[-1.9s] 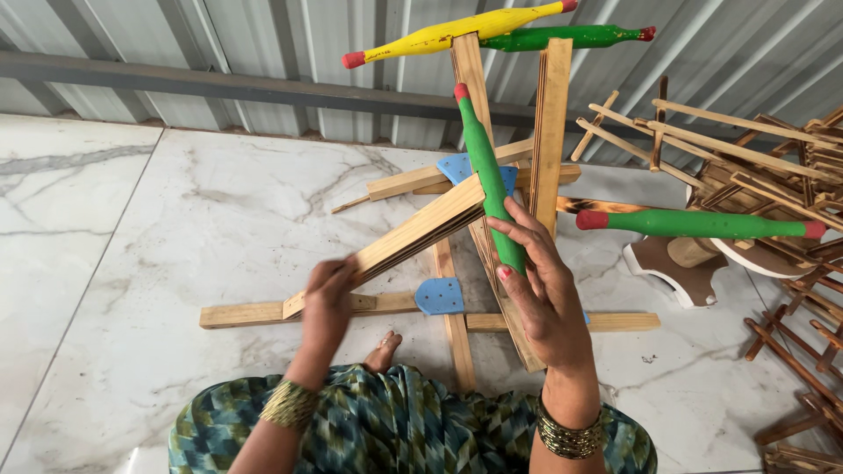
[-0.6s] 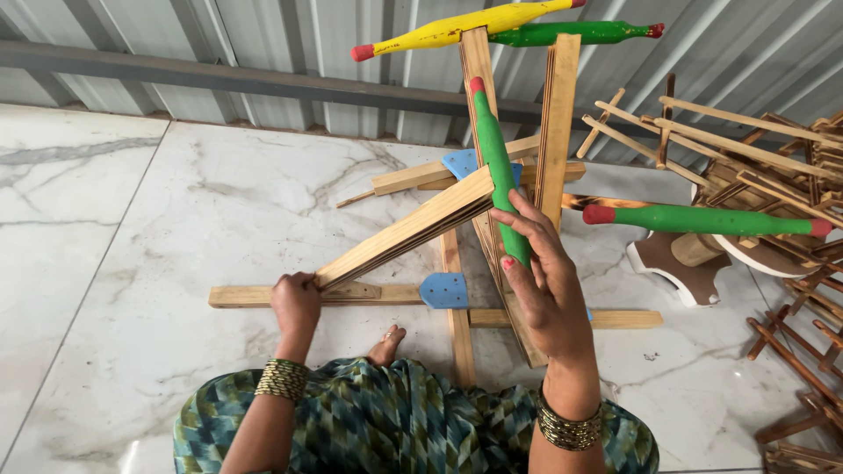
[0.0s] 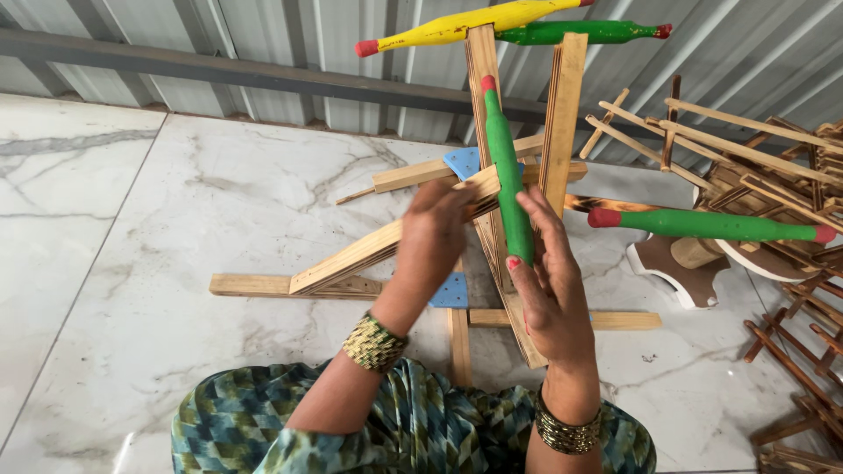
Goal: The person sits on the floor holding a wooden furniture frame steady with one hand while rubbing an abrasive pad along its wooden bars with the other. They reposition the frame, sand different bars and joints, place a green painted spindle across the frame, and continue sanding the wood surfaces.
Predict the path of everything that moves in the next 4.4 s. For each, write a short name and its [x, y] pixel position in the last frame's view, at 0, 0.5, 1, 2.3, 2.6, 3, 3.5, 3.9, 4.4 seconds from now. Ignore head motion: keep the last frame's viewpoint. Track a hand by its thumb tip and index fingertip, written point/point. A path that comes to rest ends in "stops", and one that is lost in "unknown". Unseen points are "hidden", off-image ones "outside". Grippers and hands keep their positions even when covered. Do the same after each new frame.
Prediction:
wooden walker frame with green handle: [385, 242] [392, 237] [400, 233] [465, 202] [404, 229] [374, 248] [377, 245] [461, 203] [404, 233]
small brown abrasive pad: [468, 195] [488, 189] [515, 179] [501, 109] hidden hidden hidden [491, 85] [532, 231]
left hand: [459, 209]/[470, 192] [476, 198]/[484, 182] [507, 176]/[515, 172] [495, 103]/[498, 104] [510, 162]/[518, 155] [501, 95]/[500, 92] [510, 123]/[511, 113] [487, 67]/[499, 62] [527, 245]/[537, 230]
right hand: [512, 259]/[523, 200] [514, 261]/[530, 196] [516, 269]/[528, 200] [524, 274]/[533, 203] [523, 274]/[531, 201] [520, 270]/[532, 201] [520, 278]/[525, 202] [520, 279]/[525, 204] [526, 259]/[540, 191]

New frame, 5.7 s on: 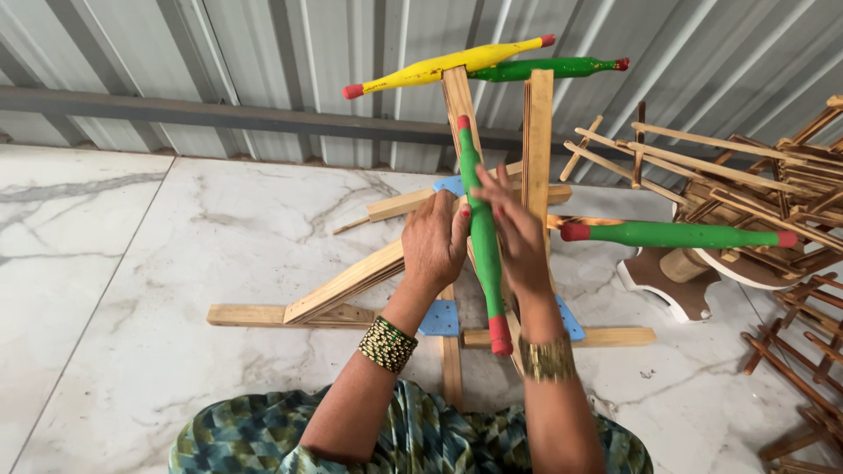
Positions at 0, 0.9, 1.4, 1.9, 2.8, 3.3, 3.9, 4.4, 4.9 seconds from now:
wooden walker frame with green handle: [385, 263] [372, 265] [371, 272] [371, 272] [359, 276] [367, 260] [336, 231] [373, 244] [381, 246]
small brown abrasive pad: hidden [455, 120] [473, 194] [501, 312] [427, 264] [502, 286] [456, 303] [420, 315] [387, 325]
left hand: [469, 208]/[454, 208] [469, 235]/[434, 230] [470, 234]/[436, 223] [471, 230]/[438, 217] [430, 236]/[414, 233] [374, 268]/[348, 264] [348, 248]/[320, 250] [382, 263]/[355, 264] [412, 254]/[371, 254]
right hand: [498, 209]/[472, 195] [454, 118]/[439, 86] [497, 260]/[472, 246] [501, 337]/[496, 321] [433, 263]/[431, 245] [510, 284]/[511, 271] [462, 300]/[454, 299] [440, 307]/[440, 305] [391, 327]/[390, 315]

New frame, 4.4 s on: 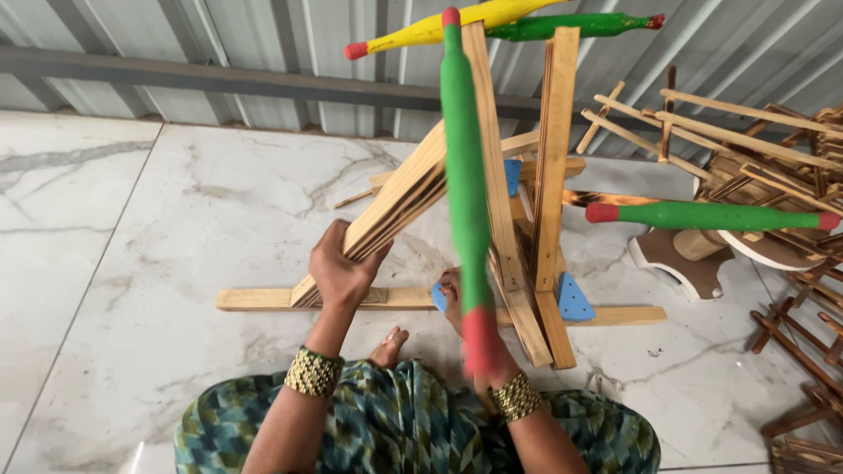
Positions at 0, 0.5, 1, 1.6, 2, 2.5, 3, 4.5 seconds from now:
wooden walker frame with green handle: [379, 221] [388, 223] [387, 222] [392, 217] [394, 219] [391, 222] [395, 220] [405, 214]
small brown abrasive pad: [428, 293] [393, 303] [380, 294] [489, 180] [492, 187] [467, 165] [388, 256] [552, 224]
left hand: [390, 241]/[360, 242] [422, 232]/[377, 232] [407, 219]/[383, 220] [408, 204]/[399, 196] [440, 150]/[458, 172] [434, 154]/[452, 178] [434, 158]/[447, 186] [439, 167]/[443, 194]
right hand: [449, 285]/[448, 283] [397, 305]/[396, 293] [375, 287]/[371, 283] [468, 182]/[473, 176] [477, 183]/[480, 178] [451, 184]/[456, 163] [408, 245]/[395, 246] [538, 236]/[541, 221]

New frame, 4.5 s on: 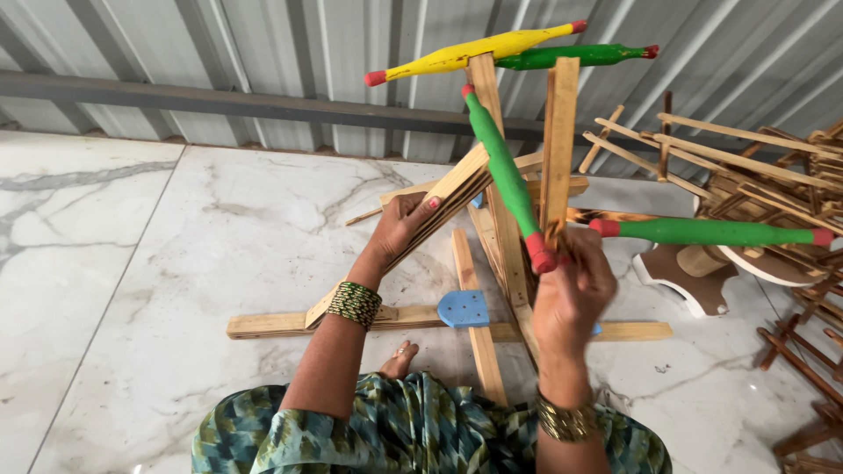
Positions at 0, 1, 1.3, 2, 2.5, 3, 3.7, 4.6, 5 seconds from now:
wooden walker frame with green handle: [416, 230] [423, 220] [420, 222] [419, 224] [367, 227] [363, 218] [364, 213] [358, 227] [328, 258]
small brown abrasive pad: [556, 240] [512, 186] [483, 113] [480, 354] [492, 338] [496, 409] [504, 398] [503, 315] [465, 288]
left hand: [449, 187]/[452, 212] [454, 194]/[454, 197] [456, 192]/[453, 196] [445, 199]/[438, 209] [369, 238]/[356, 247] [359, 224]/[346, 240] [360, 219]/[350, 245] [387, 223]/[356, 213] [480, 331]/[465, 268]
right hand: [543, 250]/[546, 237] [530, 185]/[516, 178] [493, 110]/[480, 111] [484, 351]/[477, 347] [495, 336]/[488, 331] [506, 411]/[506, 414] [520, 411]/[515, 407] [531, 308]/[527, 299] [496, 296]/[492, 286]

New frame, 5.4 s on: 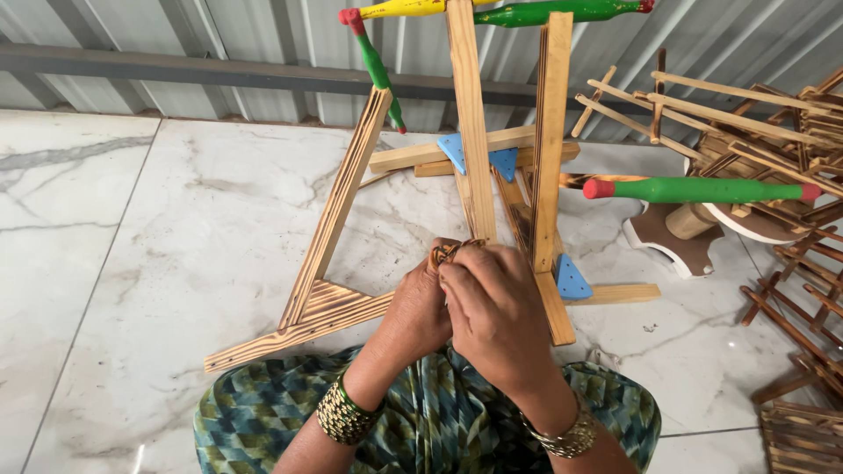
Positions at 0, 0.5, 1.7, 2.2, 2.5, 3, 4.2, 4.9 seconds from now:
small brown abrasive pad: [445, 254] [491, 267] [481, 294] [480, 270] [482, 280] [485, 281] [474, 291] [443, 260]
left hand: [467, 292]/[470, 250] [465, 276]/[476, 243] [456, 250]/[483, 241] [456, 251]/[481, 242] [456, 250]/[481, 237] [456, 253]/[481, 238] [454, 251]/[484, 246] [443, 255]/[472, 245]
right hand: [459, 290]/[451, 272] [477, 292]/[486, 291] [479, 272]/[473, 276] [483, 278]/[482, 262] [478, 272]/[472, 261] [480, 287]/[480, 278] [469, 308]/[467, 303] [466, 279]/[457, 271]

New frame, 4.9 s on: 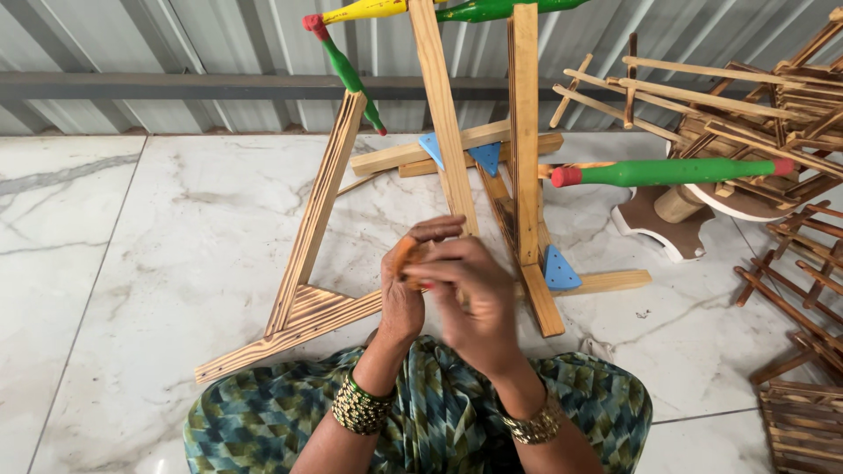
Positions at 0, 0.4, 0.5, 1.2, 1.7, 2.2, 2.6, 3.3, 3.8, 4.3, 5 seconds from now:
small brown abrasive pad: [408, 257] [433, 286] [464, 273] [456, 247] [469, 271] [445, 297] [398, 263] [315, 303] [303, 255] [298, 288] [272, 331]
left hand: [413, 252]/[444, 241] [390, 229]/[444, 256] [392, 233]/[447, 248] [428, 261]/[438, 244] [429, 260]/[441, 245] [420, 309]/[408, 268] [392, 281]/[400, 263] [316, 316]/[325, 310] [298, 244]/[303, 241] [295, 287]/[298, 291] [279, 321]/[267, 331]
right hand: [433, 274]/[422, 267] [433, 296]/[424, 280] [452, 288]/[445, 273] [463, 272]/[459, 259] [470, 278]/[468, 271] [447, 305]/[454, 297] [454, 301]/[452, 287] [448, 287]/[428, 238] stops

